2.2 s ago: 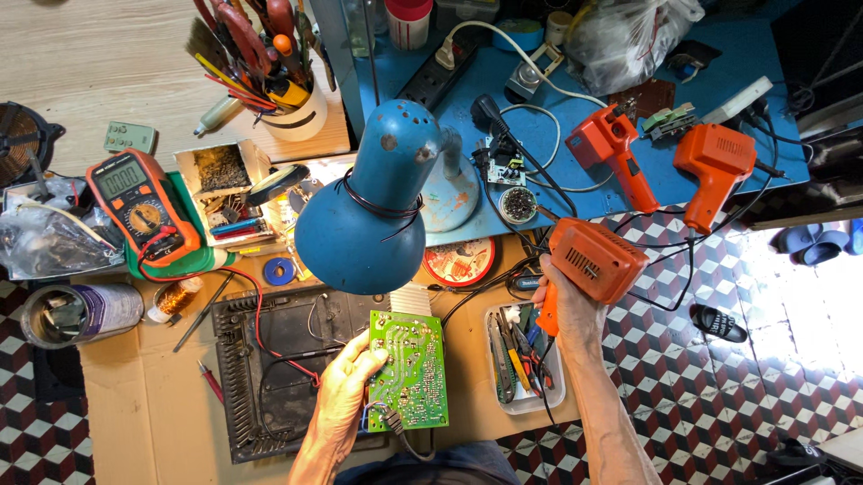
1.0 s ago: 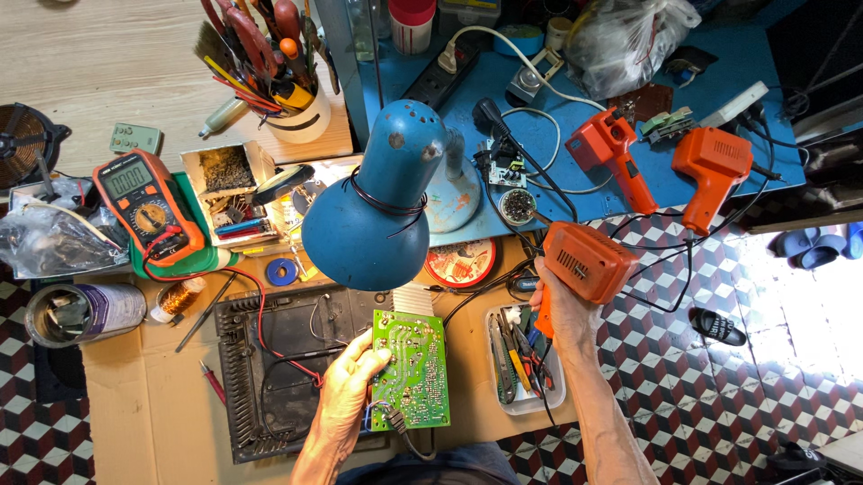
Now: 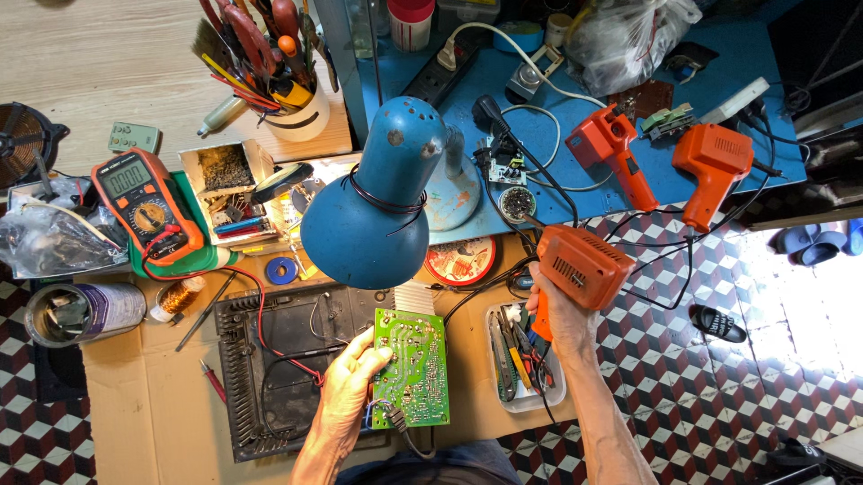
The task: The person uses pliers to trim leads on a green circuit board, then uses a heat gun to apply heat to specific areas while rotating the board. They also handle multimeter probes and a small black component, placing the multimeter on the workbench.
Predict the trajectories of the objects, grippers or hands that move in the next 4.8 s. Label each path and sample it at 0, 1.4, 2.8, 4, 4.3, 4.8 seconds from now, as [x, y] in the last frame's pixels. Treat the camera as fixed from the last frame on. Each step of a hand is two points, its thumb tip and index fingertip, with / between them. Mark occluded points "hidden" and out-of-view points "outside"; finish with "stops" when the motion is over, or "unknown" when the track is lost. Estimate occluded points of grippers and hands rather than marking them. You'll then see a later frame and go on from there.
green circuit board with heatsink: [410, 366] [403, 331] [391, 334] [365, 322] stops
orange soldering gun: [583, 267] [515, 362] [493, 360] [477, 359] stops
left hand: [387, 352]/[391, 329] [384, 333]/[378, 298] [379, 335]/[371, 298] [365, 338]/[350, 300] stops
right hand: [535, 270]/[540, 267] [459, 378]/[460, 359] [446, 382]/[452, 379] [431, 381]/[438, 374] stops

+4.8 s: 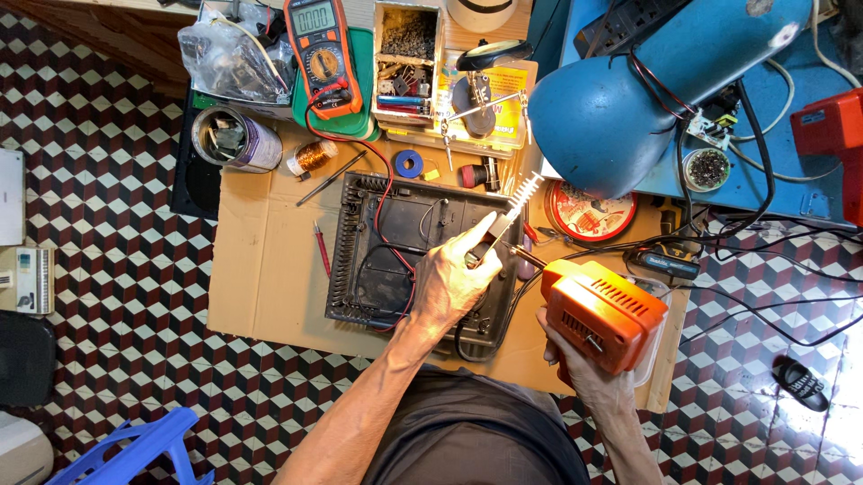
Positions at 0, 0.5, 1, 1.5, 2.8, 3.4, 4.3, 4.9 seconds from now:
green circuit board with heatsink: [502, 238] [501, 238] [501, 239] [500, 238] [487, 261] [489, 287] [484, 302] [489, 303]
orange soldering gun: [601, 317] [600, 316] [600, 317] [603, 317] [689, 374] [654, 327] stops
left hand: [497, 255]/[490, 213] [493, 256]/[490, 213] [494, 256]/[491, 213] [492, 253]/[492, 210] [459, 234]/[472, 227] [462, 260]/[475, 255] [451, 274]/[474, 257] [449, 284]/[475, 269]
right hand: [544, 320]/[551, 311] [543, 321]/[552, 312] [543, 321]/[551, 313] [546, 320]/[553, 315] [685, 372]/[719, 382] [638, 348]/[679, 353] [596, 362]/[593, 344] [536, 324]/[527, 297]

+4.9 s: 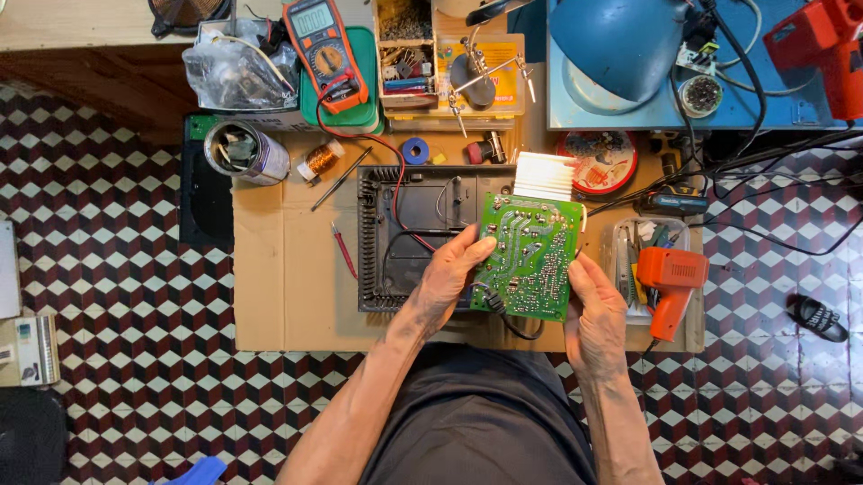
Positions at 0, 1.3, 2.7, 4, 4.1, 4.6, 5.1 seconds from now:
green circuit board with heatsink: [529, 255] [539, 256] [580, 188] [576, 180] [578, 177] [583, 182] [584, 191]
left hand: [491, 239]/[509, 225] [516, 258]/[521, 244] [552, 185]/[560, 173] [527, 177]/[545, 169] [537, 178]/[555, 173] [570, 180]/[585, 171] [583, 202]/[584, 168]
right hand: [577, 266]/[561, 245] [586, 271]/[575, 252] [606, 205]/[610, 184] [605, 201]/[597, 186] [602, 206]/[589, 192] [602, 214]/[574, 210] [594, 217]/[568, 216]

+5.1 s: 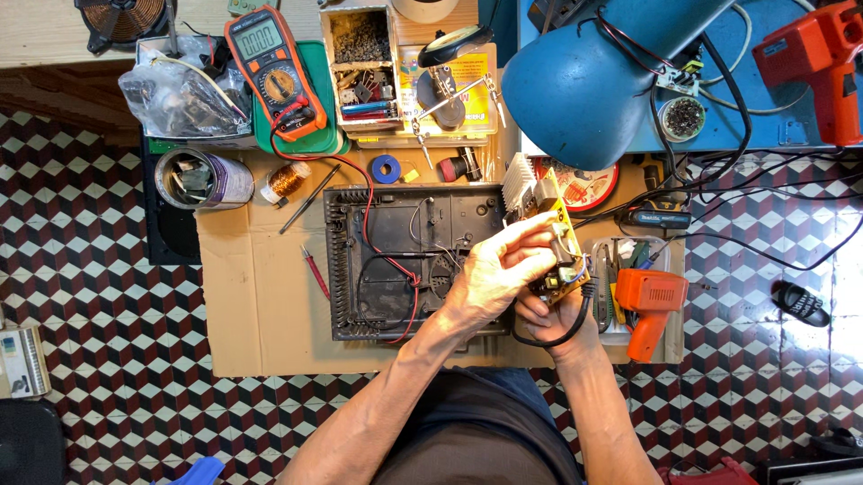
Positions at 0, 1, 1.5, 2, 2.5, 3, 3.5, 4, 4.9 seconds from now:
green circuit board with heatsink: [553, 236] [553, 239] [551, 240] [549, 242] [562, 238] [577, 235] [586, 228] [591, 214] [600, 209]
left hand: [548, 261]/[550, 217] [574, 284]/[573, 225] [583, 285]/[577, 223] [585, 283]/[579, 223] [524, 257]/[533, 231] [508, 256]/[522, 236] [530, 249]/[524, 227] [517, 235]/[534, 214] [514, 224]/[528, 207]
right hand: [566, 255]/[538, 257] [568, 266]/[539, 265] [567, 264]/[548, 260] [572, 265]/[537, 255] [590, 259]/[575, 249] [612, 248]/[603, 237] [618, 244]/[614, 233] [627, 224]/[620, 216] [640, 218]/[633, 207]

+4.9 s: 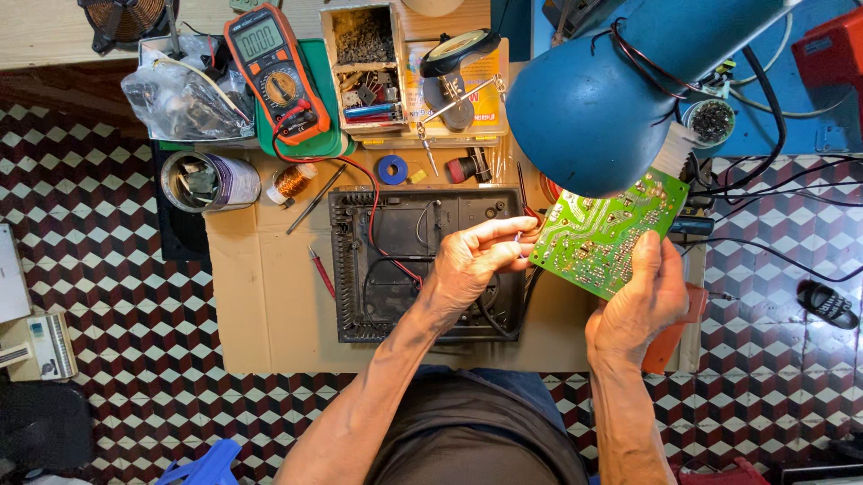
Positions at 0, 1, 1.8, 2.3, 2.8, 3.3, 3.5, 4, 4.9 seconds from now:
green circuit board with heatsink: [610, 229] [583, 253] [538, 262] [530, 266] [520, 256] [519, 258] [522, 262] stops
left hand: [516, 244]/[532, 224] [516, 282]/[517, 246] [528, 294]/[535, 284] [523, 300]/[528, 289] [515, 293]/[519, 277] [512, 297]/[515, 284] [514, 297]/[518, 289] [508, 300]/[511, 292] [506, 300]/[515, 292]
right hand: [653, 240]/[646, 226] [622, 268]/[618, 255] [586, 256]/[577, 239] [570, 254]/[562, 234] [539, 295]/[557, 240] [536, 298]/[562, 257] [535, 299]/[563, 261] [530, 295]/[551, 267] [575, 276]/[548, 254]

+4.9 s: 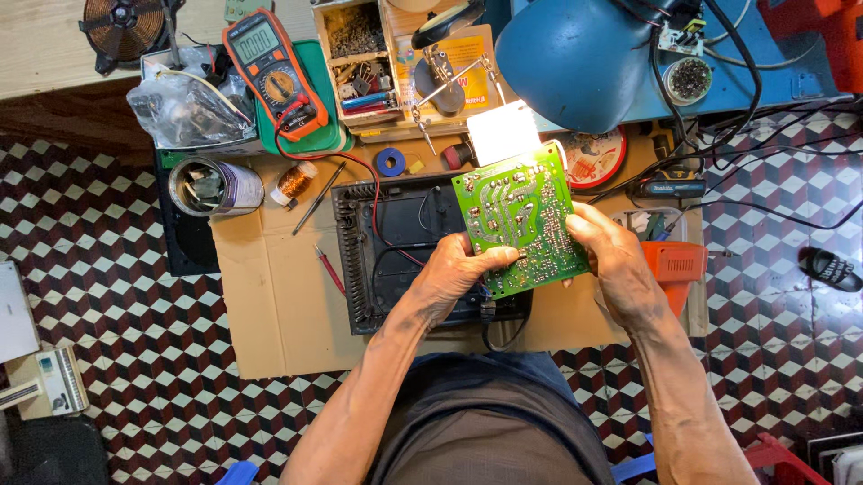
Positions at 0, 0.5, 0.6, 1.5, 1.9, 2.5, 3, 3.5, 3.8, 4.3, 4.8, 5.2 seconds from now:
green circuit board with heatsink: [520, 221] [520, 227] [521, 227] [529, 237] [532, 237] [535, 234] [537, 234] [533, 227] [534, 227] [514, 221] [520, 220] [525, 196]
orange soldering gun: [673, 264] [673, 264] [673, 264] [673, 264] [673, 264] [673, 264] [673, 264] [673, 264] [673, 264] [681, 258] [682, 264] [799, 308]
left hand: [512, 253]/[519, 249] [514, 261]/[519, 251] [515, 262]/[520, 252] [528, 264]/[528, 259] [530, 258]/[528, 256] [534, 254]/[524, 254] [531, 245]/[522, 239] [495, 240]/[512, 217] [479, 227]/[509, 211] [469, 235]/[486, 218] [459, 225]/[498, 210] [485, 211]/[502, 187]
right hand: [575, 220]/[548, 209] [537, 236]/[544, 217] [535, 234]/[543, 218] [542, 232]/[537, 226] [547, 230]/[535, 227] [548, 227]/[537, 222] [555, 227]/[543, 222] [563, 225]/[541, 223] [570, 235]/[549, 232] [665, 290]/[715, 276] [680, 295]/[717, 276] [690, 304]/[683, 274]

